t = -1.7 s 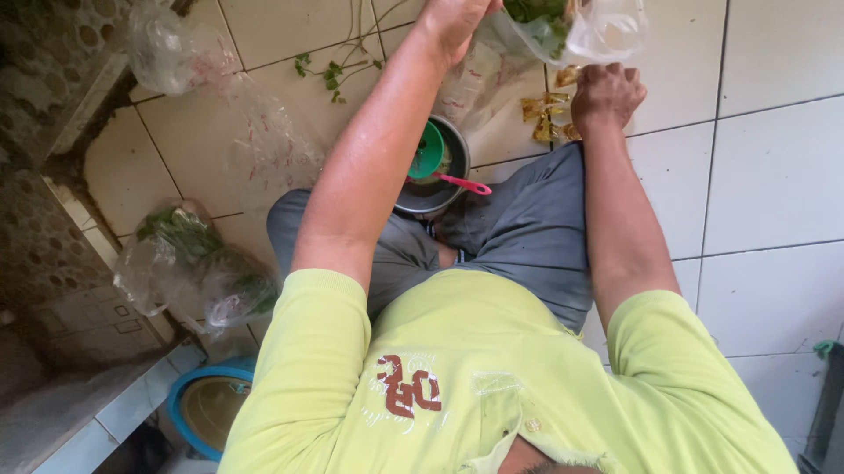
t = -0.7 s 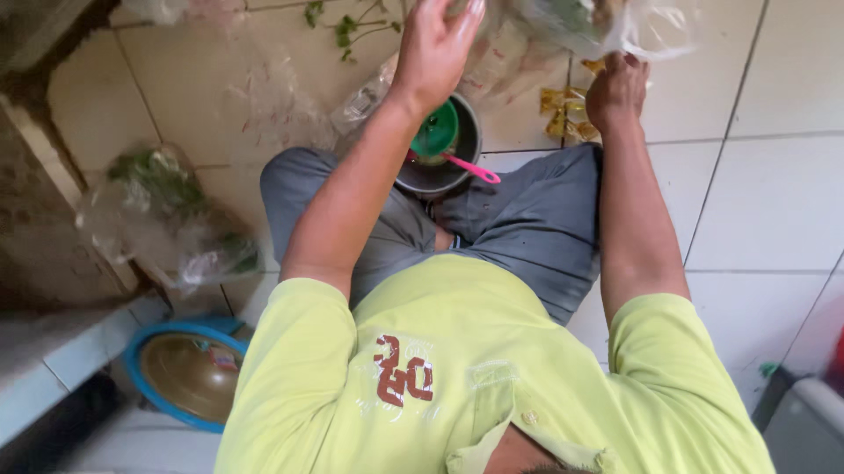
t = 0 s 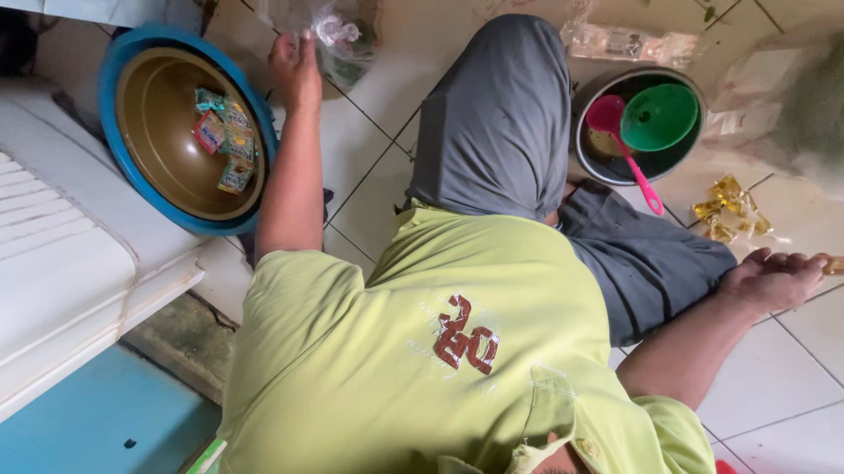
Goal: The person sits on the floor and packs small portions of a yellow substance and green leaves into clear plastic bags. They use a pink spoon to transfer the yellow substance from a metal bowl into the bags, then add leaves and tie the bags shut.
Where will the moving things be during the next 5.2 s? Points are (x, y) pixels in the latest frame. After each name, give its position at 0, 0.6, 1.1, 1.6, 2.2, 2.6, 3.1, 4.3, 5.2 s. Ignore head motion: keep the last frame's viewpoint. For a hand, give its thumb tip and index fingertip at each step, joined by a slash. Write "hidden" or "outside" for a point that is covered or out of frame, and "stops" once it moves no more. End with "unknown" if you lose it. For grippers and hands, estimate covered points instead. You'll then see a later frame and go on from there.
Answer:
clear plastic bag of greens: (336, 39) (331, 6) (521, 12) (750, 20) (724, 18) (718, 12) (695, 4) (719, 19) (687, 34)
small packet of yellow oil: (831, 265) (797, 292) (787, 286) (765, 267) (813, 185) outside (713, 42) hidden hidden
left hand: (311, 16)/(285, 12) outside unknown
right hand: (838, 260)/(831, 252) (815, 291)/(795, 274) (806, 285)/(793, 269) (762, 250)/(767, 252) (734, 34)/(747, 23) outside (702, 39)/(715, 26) (776, 31)/(807, 15) (783, 306)/(802, 300)

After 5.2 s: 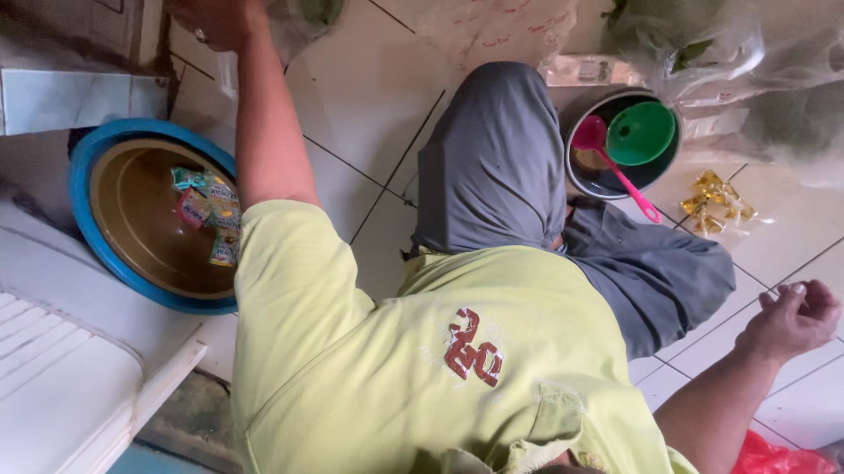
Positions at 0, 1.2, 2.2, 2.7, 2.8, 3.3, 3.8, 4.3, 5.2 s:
clear plastic bag of greens: (290, 24) outside outside (731, 353) (730, 366) (647, 244) (460, 128) (435, 105) (380, 75)
small packet of yellow oil: hidden (739, 228) (765, 344) (730, 306) (722, 297) (670, 240) hidden hidden hidden
left hand: outside outside outside outside/(818, 401) outside/(815, 395) (381, 392)/(511, 228) (394, 162)/(394, 124) (450, 131)/(449, 117) (432, 43)/(408, 54)
right hand: (795, 291)/(811, 284) (707, 190)/(706, 187) (770, 376)/(805, 361) (687, 369)/(744, 349) (685, 377)/(744, 351) (736, 256)/(796, 253) (578, 138)/(586, 140) (715, 213)/(724, 202) (693, 251)/(700, 250)

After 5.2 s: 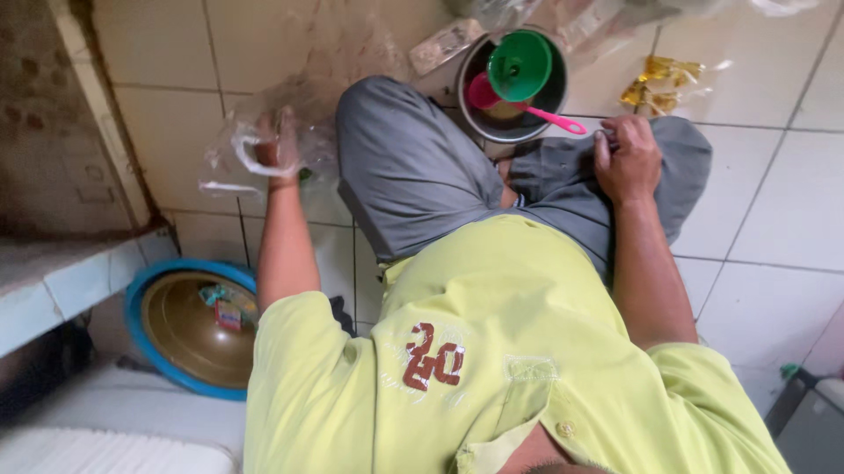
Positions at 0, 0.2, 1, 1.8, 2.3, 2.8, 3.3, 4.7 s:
clear plastic bag of greens: (712, 7) (712, 7) (712, 7) (712, 7) (712, 7) outside outside (517, 14)
clear plastic bag of greens: (498, 11) (498, 11) (498, 11) (498, 11) (498, 11) outside outside outside
clear plastic bag of greens: (270, 145) (289, 154) (270, 150) (270, 150) (270, 150) (270, 150) (270, 150) (312, 139)
folded leafy celery stalk: hidden hidden (228, 180) (498, 146) (747, 69) outside outside hidden
left hand: (286, 100)/(279, 118) (278, 128)/(270, 124) (177, 187)/(183, 180) (494, 130)/(513, 101) (506, 46)/outside (486, 9)/outside (346, 46)/(315, 25) (299, 156)/(263, 146)
right hand: (601, 134)/(606, 129) (613, 132)/(613, 124) (617, 127)/(618, 121) (504, 167)/(499, 133) (774, 69)/(779, 48) outside outside (334, 144)/(305, 111)

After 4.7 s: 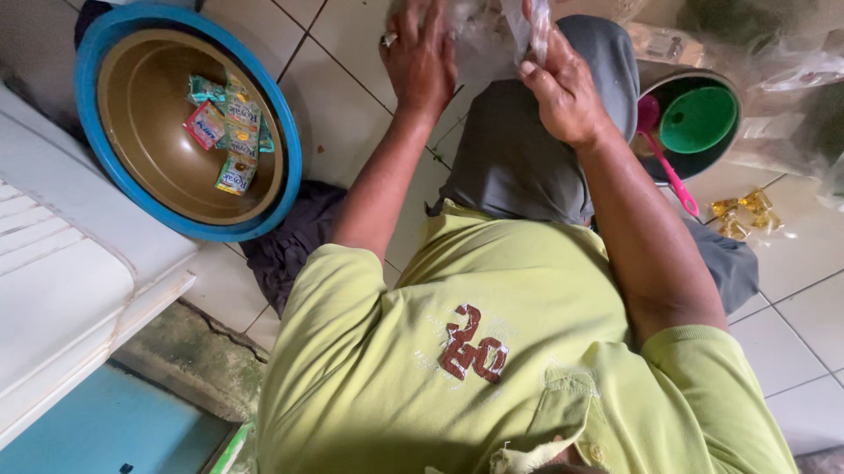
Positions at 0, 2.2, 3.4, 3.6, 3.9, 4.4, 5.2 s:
clear plastic bag of greens: (732, 24) (732, 24) (732, 24) (732, 24) (732, 24) outside outside
clear plastic bag of greens: (481, 33) (469, 20) (481, 51) (485, 18) stops
left hand: (448, 36)/outside outside (549, 67)/(550, 7) (574, 51)/outside (700, 124)/(779, 32) outside outside
right hand: (530, 66)/(533, 6) (524, 70)/(547, 1) (569, 120)/(578, 82) (641, 196)/(650, 176) (734, 273)/(765, 276) (727, 247)/(753, 247) unknown

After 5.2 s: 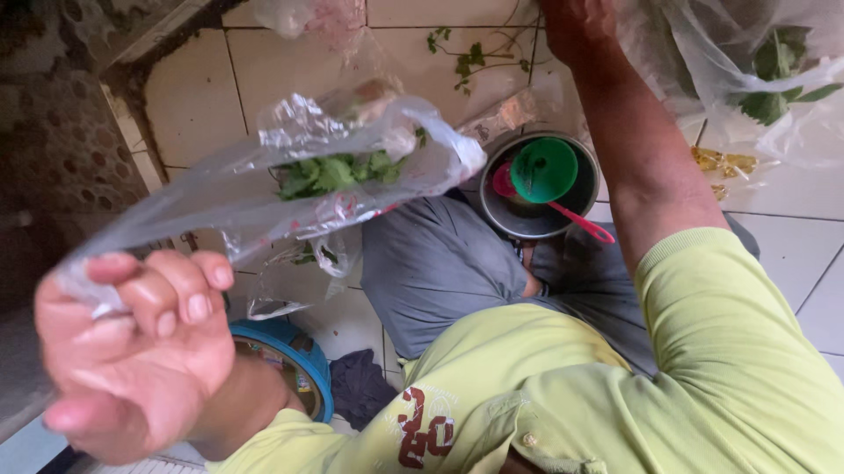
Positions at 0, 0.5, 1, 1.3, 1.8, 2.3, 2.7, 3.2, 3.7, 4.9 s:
clear plastic bag of greens: (336, 171) (306, 208) (308, 208) (315, 210) (317, 181) (457, 84) (492, 53) stops
clear plastic bag of greens: (301, 270) (301, 270) (301, 270) (301, 270) (301, 270) (301, 270) (301, 270) (301, 270) (311, 267) (326, 243)
thin celery sprigs: (477, 58) (472, 58) (467, 59) (451, 78) (450, 79) (694, 124) (718, 292) (717, 287) (606, 192) (302, 298)
left hand: (60, 429)/(104, 290) (87, 426)/(92, 374) (55, 414)/(74, 378) (96, 468)/(81, 349) (67, 423)/(134, 276) (296, 136)/(341, 71) (407, 102)/(413, 83) (220, 263)/(164, 284) (290, 252)/(267, 254) (282, 315)/(278, 291)

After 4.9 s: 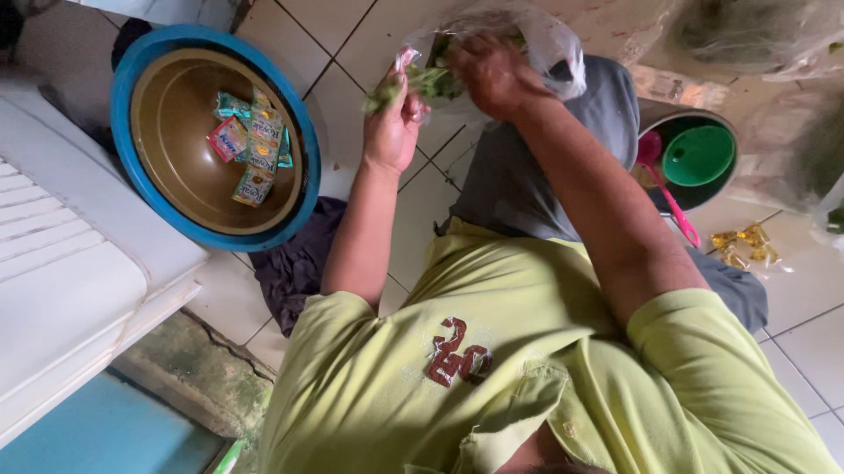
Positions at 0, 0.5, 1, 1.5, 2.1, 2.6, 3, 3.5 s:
clear plastic bag of greens: (488, 55) (479, 80) (468, 89) (489, 59) (481, 104) (467, 86) (484, 79) (480, 82)
left hand: (400, 80)/(409, 54) (395, 117)/(396, 100) (451, 147)/(433, 127) (434, 66)/(434, 34) (431, 150)/(407, 114) (497, 95)/(500, 81) (481, 103)/(483, 104) (464, 92)/(468, 76)
right hand: (462, 76)/(452, 61) (507, 90)/(499, 87) (552, 80)/(587, 49) (561, 84)/(566, 55) (559, 146)/(579, 89) (543, 133)/(573, 69) (547, 118)/(585, 56) (535, 120)/(579, 57)

